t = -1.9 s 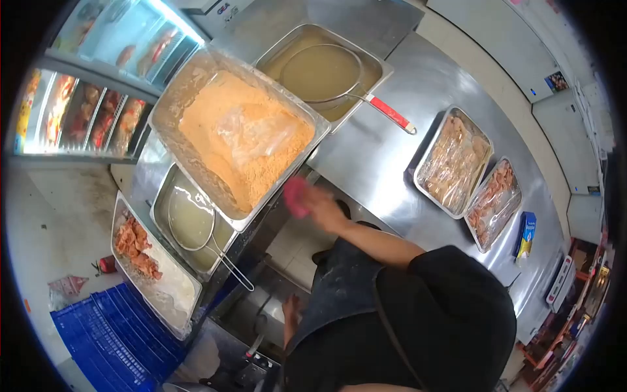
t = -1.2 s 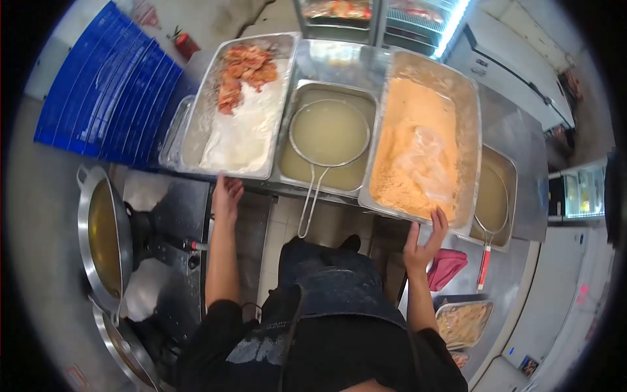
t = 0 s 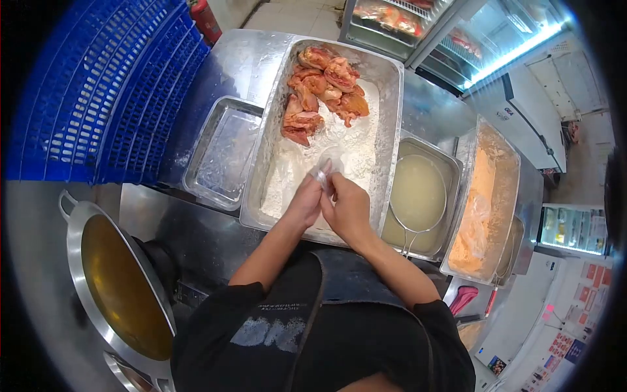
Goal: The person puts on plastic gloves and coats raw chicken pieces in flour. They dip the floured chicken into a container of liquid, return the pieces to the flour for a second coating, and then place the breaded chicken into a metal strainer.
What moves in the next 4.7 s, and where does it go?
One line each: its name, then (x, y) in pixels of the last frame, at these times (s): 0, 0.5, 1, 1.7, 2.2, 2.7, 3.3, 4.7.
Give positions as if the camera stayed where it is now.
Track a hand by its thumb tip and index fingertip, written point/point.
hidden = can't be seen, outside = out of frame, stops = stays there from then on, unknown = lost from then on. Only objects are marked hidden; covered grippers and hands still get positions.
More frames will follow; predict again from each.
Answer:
left hand: (320, 164)/(338, 168) (308, 129)/(341, 128) (348, 88)/(359, 74) (312, 69)/(340, 61) (288, 67)/(340, 49) (257, 91)/(283, 84) (306, 193)/(303, 181) (337, 206)/(338, 198)
right hand: (326, 191)/(331, 189) (318, 177)/(328, 183) (343, 156)/(352, 160) (361, 150)/(367, 153) (331, 145)/(338, 142) (320, 213)/(326, 200) (333, 195)/(331, 183) (370, 120)/(362, 110)

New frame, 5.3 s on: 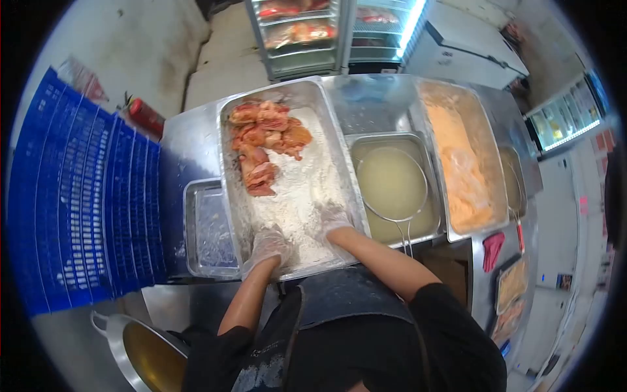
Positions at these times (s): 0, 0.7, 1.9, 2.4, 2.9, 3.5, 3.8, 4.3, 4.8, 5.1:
pile of raw chicken pieces: (265, 137) (265, 137) (256, 115) (267, 134) stops
left hand: (288, 242)/(275, 232) (280, 217)/(272, 230) (253, 124)/(244, 129) (272, 159)/(254, 166) (272, 199)/(250, 192) (287, 229)/(265, 216) (290, 218)/(270, 205) (276, 226)/(263, 205) (273, 218)/(260, 201) (282, 211)/(268, 201)
right hand: (310, 228)/(318, 202) (294, 235)/(294, 239) (274, 104)/(268, 114) (293, 151)/(295, 159) (302, 184)/(302, 191) (312, 211)/(314, 213) (295, 207)/(297, 208) (305, 214)/(307, 200) (305, 189)/(303, 187) (293, 198)/(293, 202)

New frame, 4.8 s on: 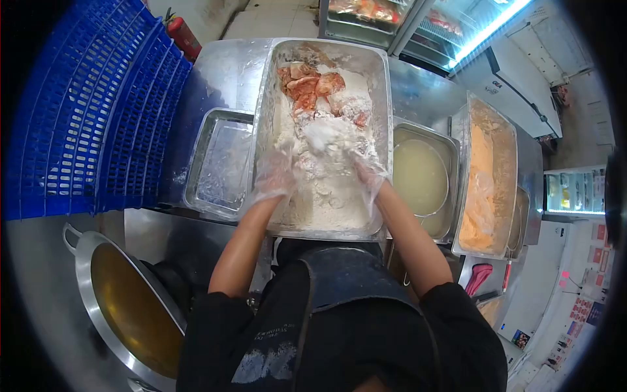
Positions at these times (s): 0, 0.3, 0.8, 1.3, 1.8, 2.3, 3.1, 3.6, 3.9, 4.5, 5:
left hand: (301, 169)/(291, 147) (311, 165)/(297, 151) (305, 156)/(287, 142) (302, 178)/(288, 158) (311, 155)/(290, 140) (314, 165)/(302, 135) (295, 184)/(290, 167) (309, 194)/(303, 178) (300, 187)/(287, 166) (304, 207)/(300, 193) (330, 175)/(325, 143)
right hand: (346, 150)/(339, 149) (327, 155)/(321, 161) (332, 147)/(332, 150) (324, 199)/(323, 188) (332, 174)/(336, 157) (318, 150)/(313, 136) (346, 196)/(346, 170) (329, 204)/(335, 197) (345, 192)/(344, 176) (332, 203)/(333, 199) (348, 181)/(343, 158)

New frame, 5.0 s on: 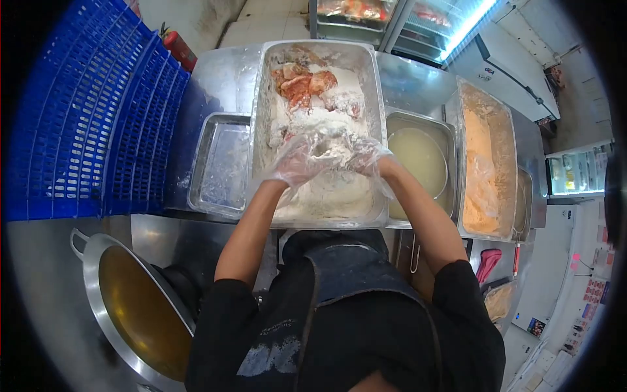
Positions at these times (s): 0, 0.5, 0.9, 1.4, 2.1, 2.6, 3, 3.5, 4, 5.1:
chicken piece: (331, 152) (323, 151) (325, 144) (318, 145) (377, 120) (419, 156) hidden hidden hidden hidden
chicken piece: hidden hidden hidden hidden hidden hidden (335, 160) (382, 144) (412, 160) (411, 166)
left hand: (326, 163)/(319, 133) (304, 144)/(304, 136) (306, 138)/(317, 137) (311, 137)/(301, 132) (322, 180)/(329, 165) (317, 178)/(320, 167) (313, 158)/(309, 148) (295, 192)/(289, 179) (303, 177)/(292, 164) (326, 167)/(320, 153)
right hand: (343, 166)/(337, 146) (326, 154)/(323, 135) (325, 159)/(328, 143) (322, 149)/(324, 145) (384, 135)/(390, 121) (417, 157)/(423, 151) (346, 171)/(343, 152) (391, 149)/(391, 141) (419, 158)/(427, 152) (345, 155)/(346, 155)

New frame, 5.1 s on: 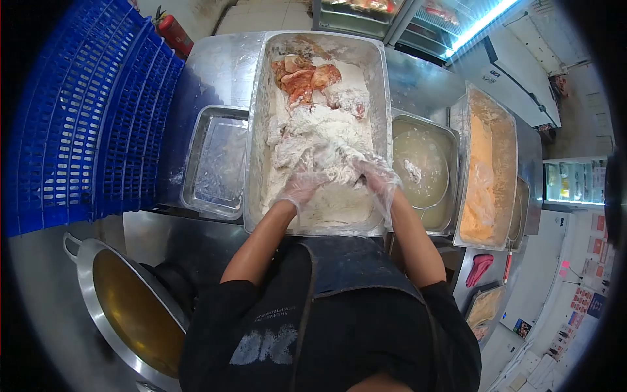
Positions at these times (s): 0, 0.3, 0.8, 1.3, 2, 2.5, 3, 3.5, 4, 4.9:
chicken piece: (338, 165) (337, 161) (340, 155) (324, 165) (312, 172) (318, 161) (338, 177) (423, 172) (432, 171) (435, 174)
left hand: (328, 173)/(322, 156) (323, 171)/(323, 159) (327, 161)/(324, 151) (303, 162)/(318, 156) (304, 158)/(309, 156) (309, 154)/(320, 150) (335, 182)/(329, 162) (297, 164)/(290, 154) (296, 156)/(283, 136) (339, 175)/(339, 150)
right hand: (349, 163)/(349, 160) (350, 169)/(353, 153) (343, 175)/(352, 152) (328, 170)/(336, 156) (321, 170)/(320, 166) (331, 166)/(331, 159) (347, 185)/(345, 176) (446, 182)/(445, 178) (434, 180)/(439, 163) (347, 144)/(340, 155)

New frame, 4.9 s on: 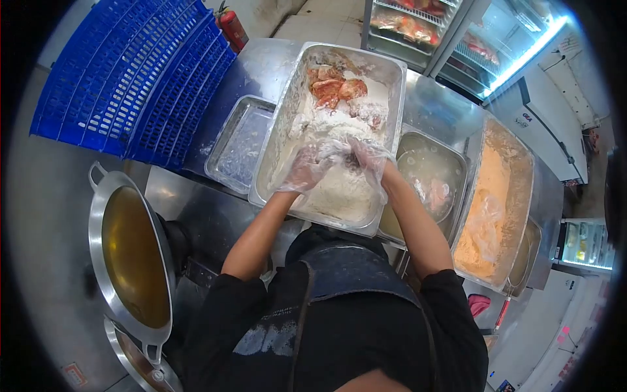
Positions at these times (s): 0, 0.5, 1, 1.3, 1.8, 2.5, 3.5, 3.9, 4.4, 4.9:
chicken piece: (336, 150) (328, 159) (346, 154) (369, 150) (408, 172) (409, 172) (409, 172) (409, 172) (409, 172) hidden
chicken piece: hidden hidden hidden hidden hidden hidden (325, 150) (330, 159) (350, 145) (413, 155)
left hand: (335, 164)/(339, 143) (322, 160)/(324, 140) (335, 158)/(330, 151) (332, 156)/(325, 144) (314, 163)/(310, 148) (307, 157)/(298, 152) (319, 163)/(318, 143) (329, 176)/(323, 154) (338, 160)/(335, 151) (341, 145)/(341, 136)
right hand: (347, 139)/(343, 151) (332, 148)/(327, 146) (337, 156)/(343, 144) (370, 149)/(372, 146) (417, 171)/(427, 170) (318, 157)/(321, 131) (330, 154)/(333, 144) (328, 167)/(329, 156) (341, 149)/(344, 136) (414, 151)/(418, 154)

